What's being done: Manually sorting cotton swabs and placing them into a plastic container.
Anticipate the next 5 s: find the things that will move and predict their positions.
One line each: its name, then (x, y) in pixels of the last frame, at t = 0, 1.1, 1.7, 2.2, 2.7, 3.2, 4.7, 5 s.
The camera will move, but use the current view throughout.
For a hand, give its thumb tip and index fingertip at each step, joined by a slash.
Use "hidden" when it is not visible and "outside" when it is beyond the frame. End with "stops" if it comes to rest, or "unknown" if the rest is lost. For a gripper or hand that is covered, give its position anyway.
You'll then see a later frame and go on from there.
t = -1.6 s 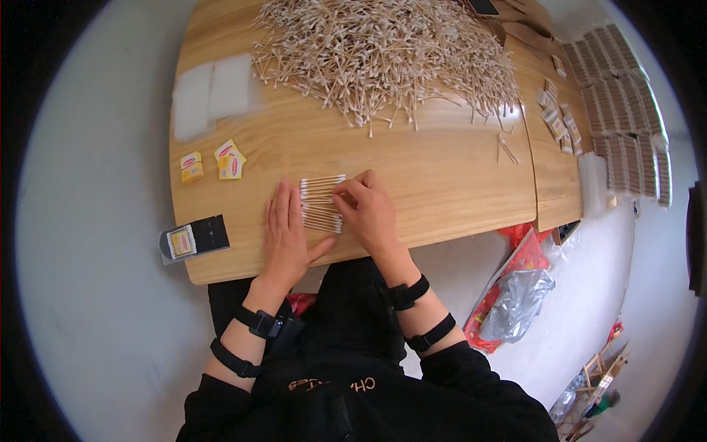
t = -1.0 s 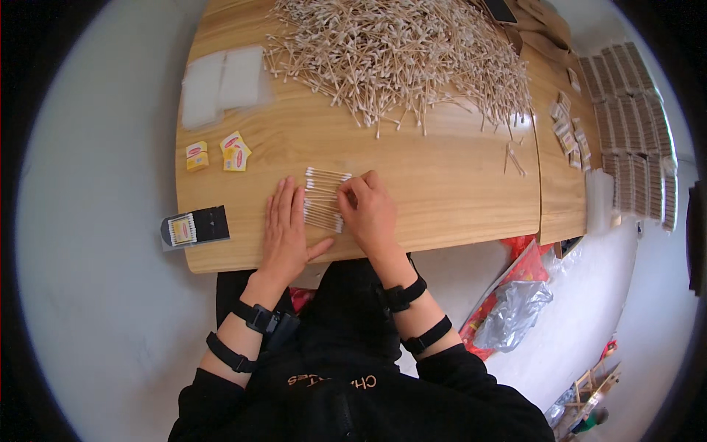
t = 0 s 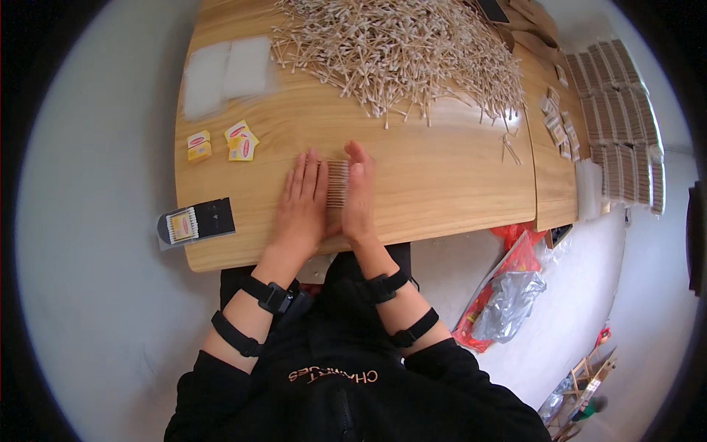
row of cotton swabs: (334, 183) (329, 185) (329, 187) (335, 196) stops
left hand: (330, 217)/(323, 160) (343, 235)/(321, 174) (350, 237)/(324, 178) (352, 236)/(323, 177) unknown
right hand: (361, 164)/(356, 144) (366, 164)/(361, 146) (348, 173)/(351, 166) (359, 171)/(360, 164) (354, 174)/(354, 165) (350, 178)/(348, 173) (349, 177)/(349, 171) (353, 175)/(353, 169)

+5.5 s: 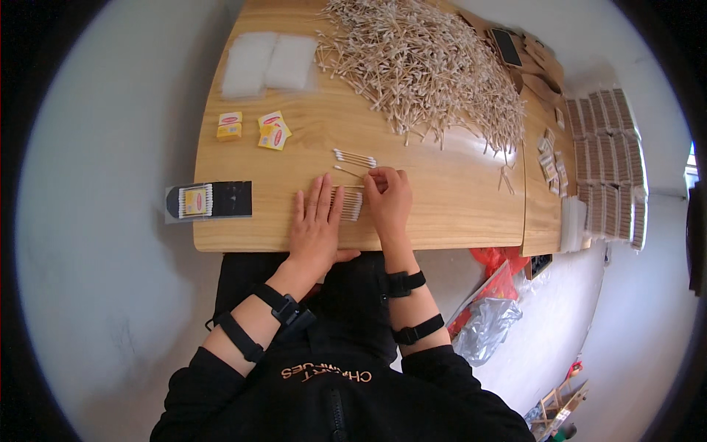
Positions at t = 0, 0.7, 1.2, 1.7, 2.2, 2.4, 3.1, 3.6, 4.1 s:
row of cotton swabs: (347, 203) (340, 204) (246, 194) (247, 197) (243, 195) (236, 195) (228, 199) (213, 199) hidden
left hand: (352, 254)/(338, 186) (337, 235)/(328, 185) (254, 220)/(241, 179) (270, 232)/(237, 176) (267, 232)/(233, 178) (245, 224)/(210, 176) (185, 183)/(194, 187) (181, 183)/(188, 188) (181, 184)/(188, 189)
right hand: (370, 176)/(372, 172) (351, 191)/(348, 173) (248, 180)/(254, 158) (262, 168)/(258, 142) (251, 169)/(246, 143) (252, 165)/(247, 142) (244, 169)/(237, 147) (224, 172)/(220, 148) (211, 186)/(223, 162)

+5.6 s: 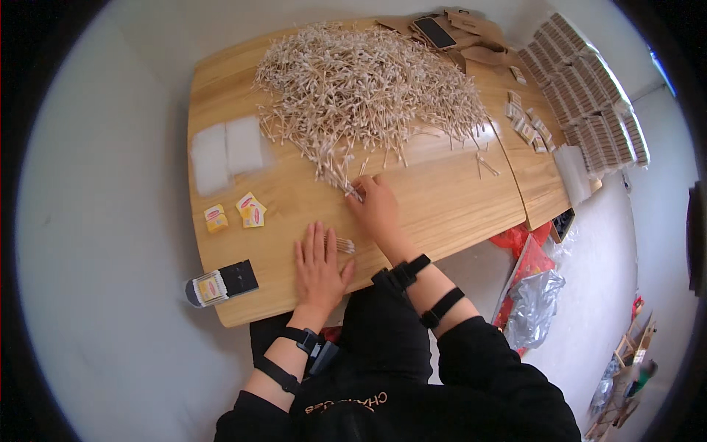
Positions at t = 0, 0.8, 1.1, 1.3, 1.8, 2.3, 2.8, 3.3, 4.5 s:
left hand: (350, 262)/(330, 229) (349, 262)/(328, 227) (352, 262)/(332, 227) (349, 263)/(329, 228) (349, 262)/(329, 227) (350, 262)/(330, 227) (350, 262)/(328, 225) (352, 263)/(330, 226) (363, 272)/(338, 217)
right hand: (350, 195)/(356, 185) (325, 188)/(334, 165) (374, 158)/(380, 143) (331, 170)/(337, 151) (347, 193)/(350, 181) (366, 214)/(375, 193) (347, 212)/(346, 203) (347, 212)/(347, 206) (370, 212)/(368, 206)

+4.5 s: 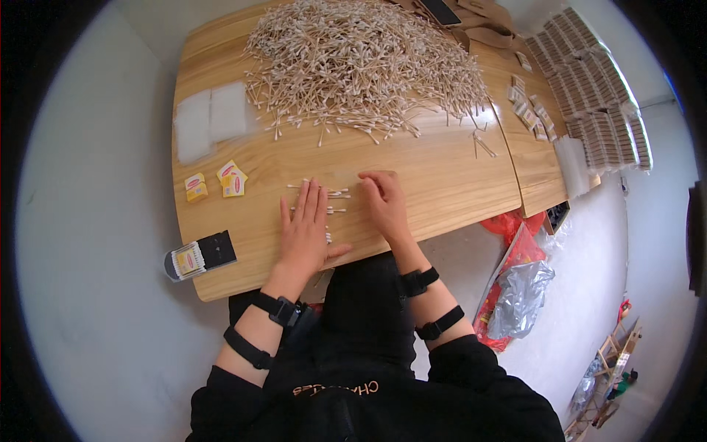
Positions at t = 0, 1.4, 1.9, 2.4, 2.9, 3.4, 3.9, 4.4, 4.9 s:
small bunch of cotton swabs: (328, 208) (317, 225) (316, 224) (314, 222) (309, 224) (310, 226) (234, 238) (234, 243) (220, 249)
left hand: (348, 247)/(323, 188) (328, 258)/(302, 204) (323, 246)/(300, 205) (327, 255)/(298, 209) (333, 260)/(299, 211) (329, 253)/(298, 211) (259, 254)/(235, 221) (265, 267)/(222, 231) (177, 250)/(159, 253)
right hand: (357, 184)/(355, 178) (339, 193)/(335, 174) (344, 193)/(336, 175) (335, 193)/(327, 176) (318, 196)/(326, 169) (313, 201)/(319, 181) (232, 223)/(236, 200) (231, 218)/(224, 193) (226, 219)/(215, 201)

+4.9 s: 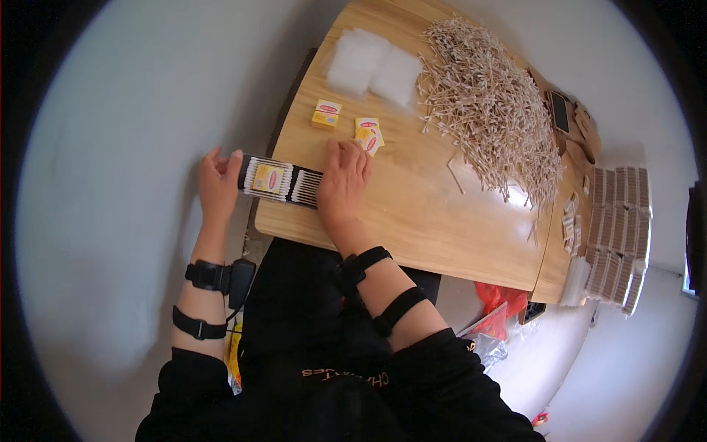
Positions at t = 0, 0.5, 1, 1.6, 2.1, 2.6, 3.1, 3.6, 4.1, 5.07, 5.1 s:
small bunch of cotton swabs: (307, 187) (308, 186) (287, 182) hidden hidden hidden hidden hidden hidden hidden hidden
loose bunch of cotton swabs: hidden hidden hidden hidden hidden hidden (433, 174) (430, 197) (426, 199) (423, 203) (423, 204)
left hand: (248, 155)/(220, 145) (251, 152)/(258, 160) (248, 149)/(254, 158) (245, 151)/(250, 160) (217, 158)/(214, 160) (415, 226)/(426, 188) (415, 228)/(423, 191) (416, 227)/(428, 189) stops
right hand: (334, 163)/(335, 139) (332, 165)/(335, 140) (307, 160)/(313, 133) (292, 168)/(306, 147) (383, 179)/(403, 164) (447, 190)/(457, 182) (447, 189)/(455, 183) (469, 193)/(474, 187) (432, 187)/(435, 176) stops

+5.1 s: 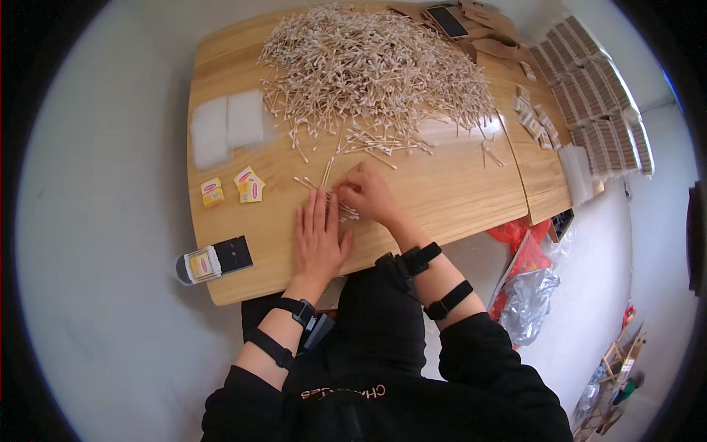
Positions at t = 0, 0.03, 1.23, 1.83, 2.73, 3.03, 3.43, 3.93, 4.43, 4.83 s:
loose bunch of cotton swabs: (339, 207) (339, 207) (342, 210) (332, 219) (332, 217) (341, 217) (335, 218) (335, 225) (336, 215) (336, 208)
left hand: (346, 233)/(335, 196) (346, 233)/(335, 196) (353, 233)/(330, 179) (328, 255)/(301, 204) (306, 220)/(306, 210) (348, 249)/(337, 196) (346, 254)/(329, 199) (347, 262)/(329, 203) unknown
right hand: (341, 190)/(337, 181) (340, 188)/(335, 178) (362, 216)/(364, 205) (367, 211)/(367, 206) (361, 212)/(360, 203) (361, 216)/(362, 209) (375, 200)/(376, 196) (357, 198)/(354, 195) (366, 194)/(361, 192) (371, 193)/(365, 185)

